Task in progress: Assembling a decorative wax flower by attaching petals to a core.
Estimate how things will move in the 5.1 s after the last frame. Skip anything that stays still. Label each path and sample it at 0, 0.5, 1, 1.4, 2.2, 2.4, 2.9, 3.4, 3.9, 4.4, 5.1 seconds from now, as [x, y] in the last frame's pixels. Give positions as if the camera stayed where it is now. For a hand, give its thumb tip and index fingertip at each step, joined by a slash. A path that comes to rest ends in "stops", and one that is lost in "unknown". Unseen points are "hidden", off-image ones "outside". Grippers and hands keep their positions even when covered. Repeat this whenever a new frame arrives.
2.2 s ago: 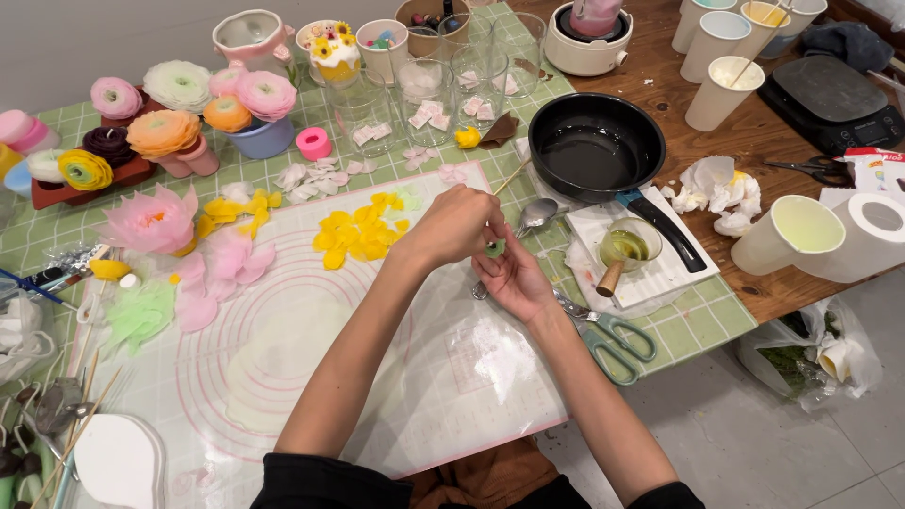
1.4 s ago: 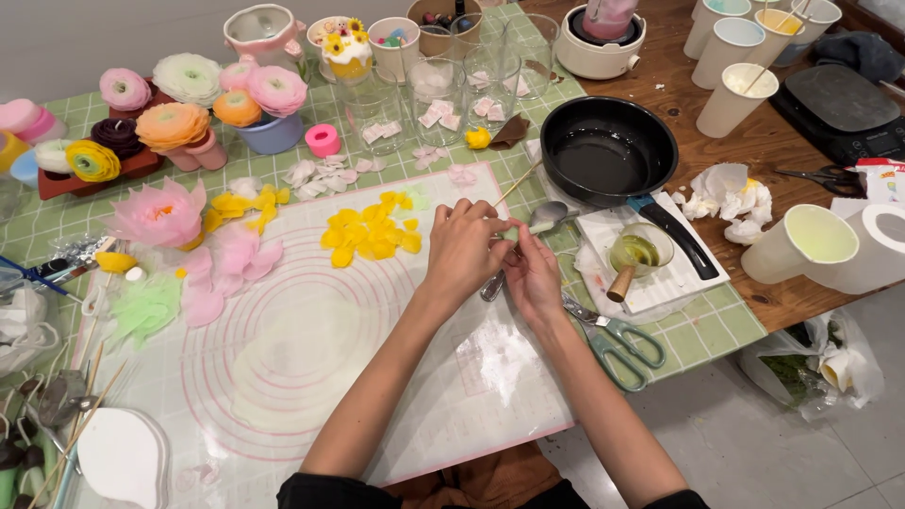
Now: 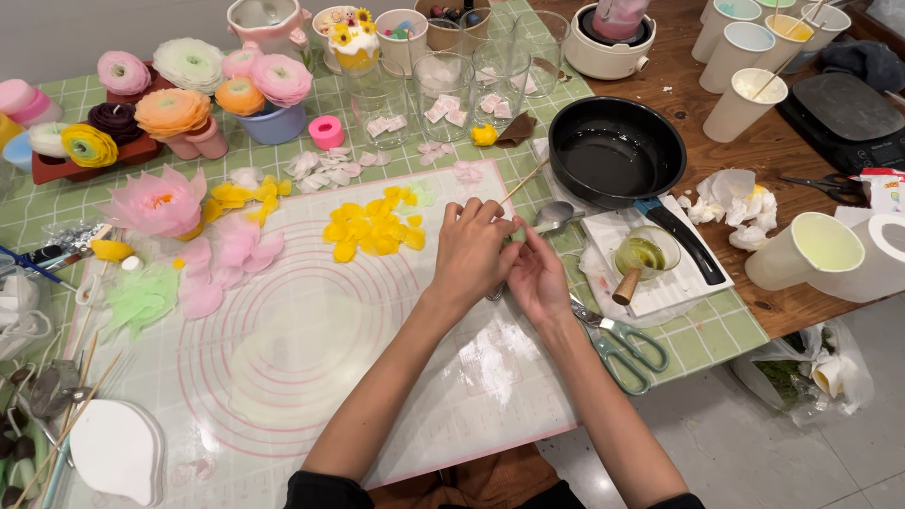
green wax flower core with wick: [518, 235] [516, 232] [520, 235] [529, 236] [533, 236] [533, 238] [534, 241] [538, 238] [527, 230] stops
left hand: [516, 246]/[516, 226] [515, 242]/[515, 224] [517, 248]/[517, 227] [535, 268]/[537, 211] [536, 253]/[536, 221] [534, 251]/[538, 225] [534, 255]/[540, 223] [542, 256]/[540, 225] [538, 249]/[517, 222] [533, 252]/[529, 225] [532, 253]/[527, 229]
right hand: [539, 228]/[516, 220] [544, 226]/[528, 234] [542, 230]/[525, 236] [549, 226]/[518, 218] [549, 225]/[519, 224] [547, 227]/[527, 223] [547, 231]/[523, 223] [550, 232]/[533, 222] [540, 232]/[512, 237] [538, 232]/[515, 232] [538, 233]/[519, 231]

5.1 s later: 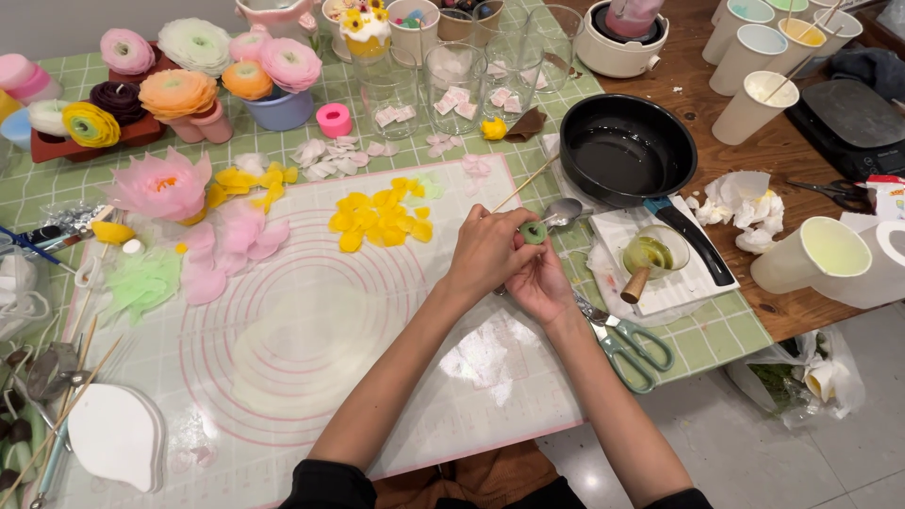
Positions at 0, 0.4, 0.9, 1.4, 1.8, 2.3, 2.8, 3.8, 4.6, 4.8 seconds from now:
green wax flower core with wick: [533, 232] [539, 230] [548, 235] [541, 233] [525, 230] [519, 234] [519, 234] [524, 245] [515, 257] [513, 250]
pale green wax petal: hidden hidden hidden [433, 155] [576, 147] hidden hidden [528, 236] [512, 256] [518, 246]
left hand: [540, 250]/[536, 225] [538, 253]/[537, 185] [418, 192]/[428, 184] [430, 171]/[431, 155] [569, 148]/[566, 139] [654, 243]/[655, 243] [652, 246]/[643, 245] [522, 232]/[528, 224] [508, 250]/[514, 247] [510, 241]/[516, 234]
right hand: [545, 231]/[526, 228] [551, 227]/[525, 221] [552, 225]/[533, 234] [553, 226]/[531, 233] [542, 227]/[519, 231] [537, 228]/[513, 229] [536, 228]/[512, 228] [547, 228]/[519, 235] [528, 235]/[519, 247] [527, 234]/[507, 237]

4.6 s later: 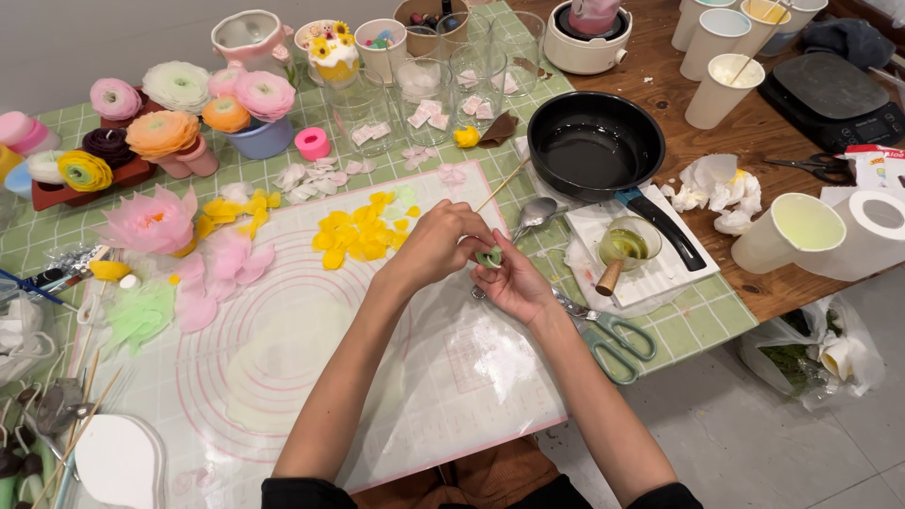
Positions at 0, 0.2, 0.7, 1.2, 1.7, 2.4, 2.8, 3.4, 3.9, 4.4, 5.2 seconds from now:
green wax flower core with wick: [489, 257] [486, 250] [488, 245] [487, 238] [487, 241] [491, 236] [488, 232] [492, 241] [511, 230] stops
left hand: [479, 251]/[485, 248] [479, 242]/[484, 235] [488, 250]/[486, 237] [488, 246]/[484, 235] [488, 249]/[485, 237] [491, 245]/[490, 231] [488, 243]/[490, 226] [494, 250]/[494, 232] [517, 250]/[508, 213] stops
right hand: [503, 234]/[496, 247] [500, 233]/[481, 239] [502, 231]/[486, 227] [501, 235]/[486, 226] [505, 230]/[487, 225] [509, 229]/[490, 223] [506, 229]/[488, 222] [510, 232]/[495, 227] [532, 219]/[498, 217] [528, 222]/[508, 218] [525, 224]/[500, 220]

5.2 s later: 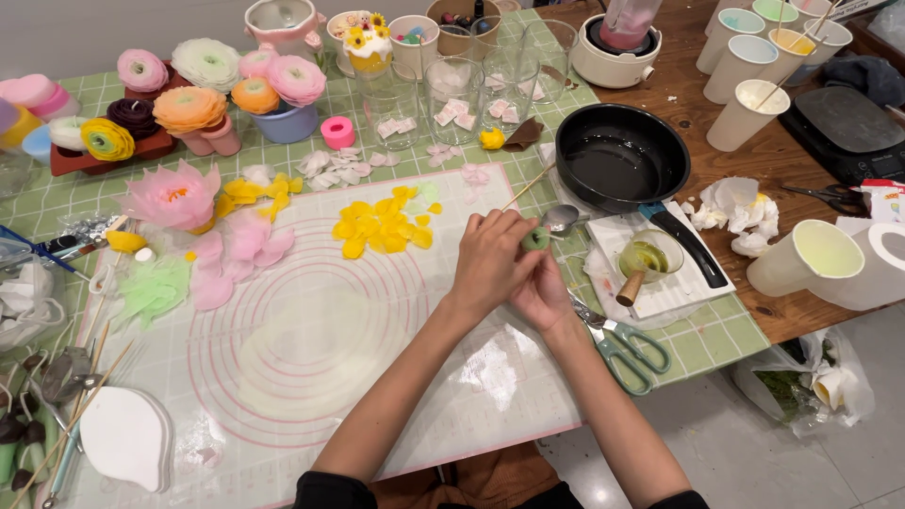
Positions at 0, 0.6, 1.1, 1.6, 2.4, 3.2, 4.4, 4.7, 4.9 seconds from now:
green wax flower core with wick: [536, 239] [529, 236] [534, 240] [532, 240] [533, 244] [527, 243] [503, 249] [506, 249] [514, 247]
left hand: [540, 253]/[539, 223] [538, 252]/[532, 220] [538, 255]/[532, 225] [539, 255]/[535, 225] [403, 213]/[417, 205] [422, 177]/[425, 176] [655, 235]/[677, 230] [670, 247]/[675, 244] [669, 248]/[671, 247]
right hand: [544, 233]/[520, 227] [538, 234]/[513, 233] [541, 234]/[524, 241] [544, 233]/[521, 232] [561, 234]/[528, 243] [548, 233]/[515, 231] [519, 241]/[496, 234] [521, 241]/[503, 234] [532, 235]/[508, 233]

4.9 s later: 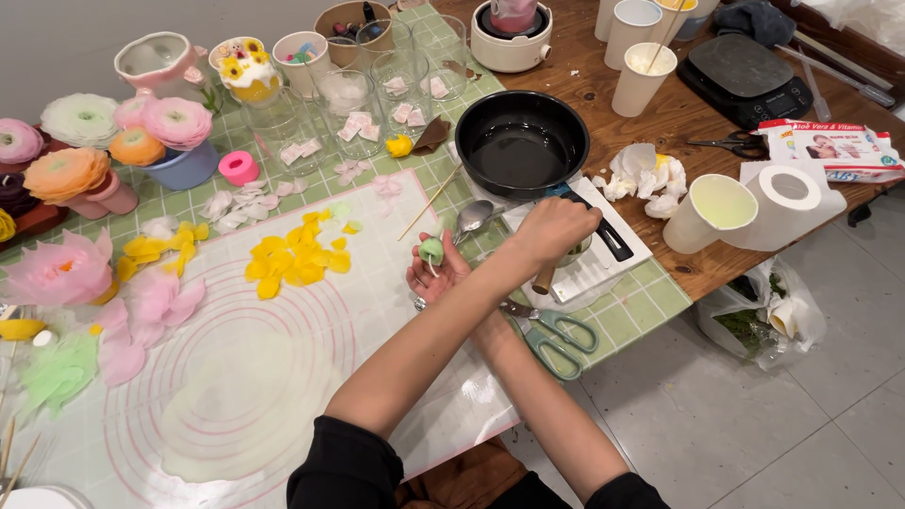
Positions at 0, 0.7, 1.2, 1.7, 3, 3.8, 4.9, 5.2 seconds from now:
pale green wax petal: hidden hidden hidden [491, 176] hidden [426, 246] [427, 238] hidden
left hand: [579, 226]/[580, 224] [553, 218]/[577, 203] [580, 231]/[584, 225] [477, 190]/[491, 173] [432, 262]/[447, 236] [432, 258]/[427, 241] stops
right hand: [447, 236]/[423, 237] [449, 234]/[424, 235] [448, 233]/[425, 235] [451, 237]/[436, 240] [445, 238]/[437, 244] [446, 235]/[432, 227] [451, 231]/[434, 222] [454, 232]/[442, 220]

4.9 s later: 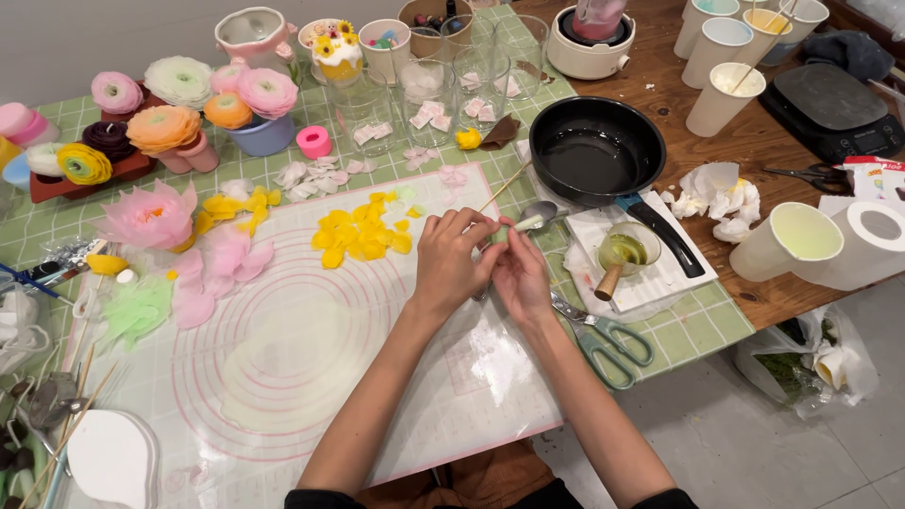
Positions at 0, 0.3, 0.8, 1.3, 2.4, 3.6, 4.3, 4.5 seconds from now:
green wax flower core with wick: [501, 236] [502, 240] [504, 239] [508, 236] [508, 237] [514, 240] [515, 236] [525, 233]
left hand: [501, 246]/[497, 229] [501, 251]/[500, 234] [504, 252]/[503, 234] [506, 250]/[503, 233] [512, 252]/[508, 232] [516, 257]/[518, 228] [521, 254]/[517, 216] [528, 263]/[513, 198]
right hand: [517, 231]/[500, 220] [520, 233]/[508, 220] [521, 230]/[507, 219] [527, 226]/[510, 217] [525, 227]/[508, 222] [522, 233]/[502, 232] [532, 229]/[505, 225] [537, 227]/[510, 224]

